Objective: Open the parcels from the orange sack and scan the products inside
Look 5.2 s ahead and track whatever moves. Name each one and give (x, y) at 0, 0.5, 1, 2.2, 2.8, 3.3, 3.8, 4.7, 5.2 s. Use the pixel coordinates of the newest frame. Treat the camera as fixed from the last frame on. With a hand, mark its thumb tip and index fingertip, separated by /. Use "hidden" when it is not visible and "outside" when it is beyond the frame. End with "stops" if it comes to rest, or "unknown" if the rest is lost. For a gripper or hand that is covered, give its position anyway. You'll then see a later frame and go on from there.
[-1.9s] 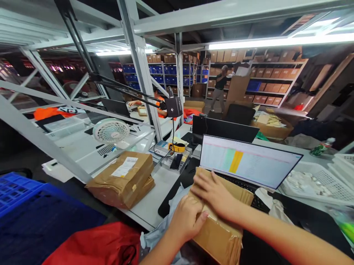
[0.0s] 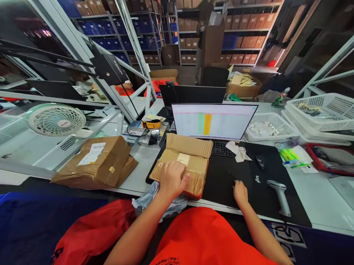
brown cardboard parcel box: (184, 168) (186, 168) (185, 167) (178, 177) (176, 177) (178, 179) (182, 174) (183, 177) (180, 178)
black pen-shaped cutter: (233, 177) (239, 172) hidden (118, 181) (126, 162) (134, 167) (142, 181) (152, 155) (217, 143)
left hand: (190, 173)/(187, 171) (184, 177)/(185, 173) (185, 178)/(186, 172) (180, 198)/(185, 181) (174, 204)/(180, 184) (175, 204)/(180, 185) (180, 201)/(182, 183) unknown
right hand: (232, 187)/(234, 182) (242, 182)/(239, 180) (234, 178)/(227, 181) (168, 158)/(160, 160) (169, 155)/(158, 155) (171, 156)/(162, 156) (182, 163)/(170, 159) (180, 151)/(175, 146) (225, 145)/(226, 137)

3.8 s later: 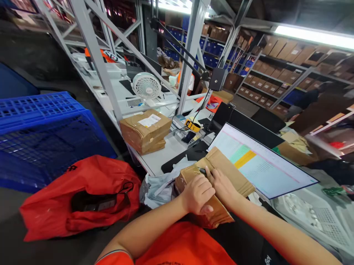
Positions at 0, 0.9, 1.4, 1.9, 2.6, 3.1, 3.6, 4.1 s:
brown cardboard parcel box: (213, 188) (207, 191) (206, 189) (207, 188) (210, 185) (213, 191) (212, 192) (207, 187)
black pen-shaped cutter: (204, 172) (212, 159) (269, 190) (255, 245) (265, 251) stops
right hand: (211, 177)/(204, 166) (217, 166)/(214, 158) (266, 194)/(269, 185) (254, 253)/(254, 240) (213, 208)/(209, 201) (240, 226)/(239, 224) (238, 206)/(231, 202) (221, 189)/(224, 173)

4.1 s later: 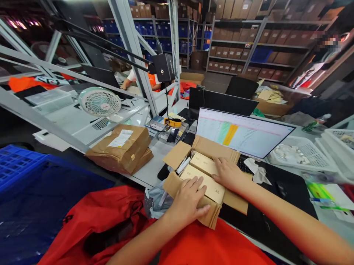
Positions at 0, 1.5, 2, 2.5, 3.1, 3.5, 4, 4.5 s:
brown cardboard parcel box: (200, 180) (202, 185) (203, 182) (199, 184) (195, 187) (199, 183) (200, 179) (205, 176)
flat cream product box: (205, 163) (243, 205) (245, 203) stops
flat cream product box: (206, 184) (212, 182) (208, 176) (197, 176) (261, 152) (274, 193) (269, 193) (269, 193)
left hand: (208, 208)/(205, 189) (190, 177)/(199, 171) (194, 184)/(203, 168) (178, 174)/(187, 159) (183, 169)/(183, 152) (180, 168)/(184, 160) (186, 165)/(184, 166) (193, 162)/(189, 164)
right hand: (214, 176)/(213, 159) (260, 206)/(259, 204) (215, 199)/(207, 173) (204, 201)/(198, 170) (269, 188)/(279, 170) (280, 220)/(271, 215) (283, 231)/(286, 227) (295, 229)/(299, 233)

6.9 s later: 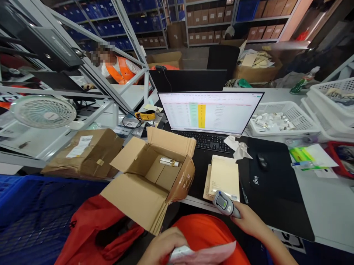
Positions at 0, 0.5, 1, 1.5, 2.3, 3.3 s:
grey barcode scanner: (226, 205) (245, 216) (245, 219) (265, 213) (280, 202) (293, 201)
bunch of white sachets: (202, 255) (206, 248) (199, 240) (217, 187) (219, 174) (249, 185)
left hand: outside/(187, 259) (197, 246)/(195, 241) (191, 239)/(186, 227) (211, 186)/(203, 180) (210, 175)/(207, 168) (243, 185)/(240, 174)
right hand: (234, 217)/(222, 205) (251, 237)/(242, 224) (246, 238)/(243, 234) (260, 232)/(260, 228) (273, 209)/(278, 212) (284, 206)/(286, 207)

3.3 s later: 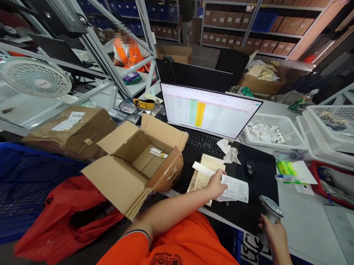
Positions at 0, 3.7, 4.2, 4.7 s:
grey barcode scanner: (270, 211) hidden hidden (265, 198)
small white-capped bottle: (159, 153) (18, 177) (116, 206) (187, 228)
left hand: (227, 188)/(226, 177) (110, 190)/(107, 183) unknown

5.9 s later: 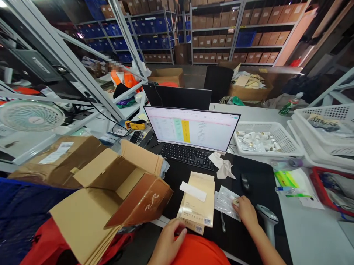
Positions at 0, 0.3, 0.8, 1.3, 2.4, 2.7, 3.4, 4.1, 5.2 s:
small white-capped bottle: (236, 202) (237, 197) (238, 189) stops
black computer mouse: (245, 183) (238, 182) (247, 185) (246, 178) (247, 182) (247, 181) (248, 181) (248, 181) (245, 178)
left hand: (184, 230)/(186, 232) (183, 227)/(183, 232) (179, 199)/(181, 201) (190, 166)/(192, 166) (204, 170)/(202, 162) (205, 171)/(202, 163) (205, 172)/(204, 165) (199, 169)/(196, 164) (200, 170)/(198, 166)
right hand: (233, 201)/(236, 202) (234, 181)/(235, 176) (243, 186)/(250, 175) (243, 180)/(246, 171) (244, 182)/(246, 175) (244, 182)/(246, 176) (231, 176)/(232, 170) (212, 173)/(205, 166) (243, 180)/(248, 174)

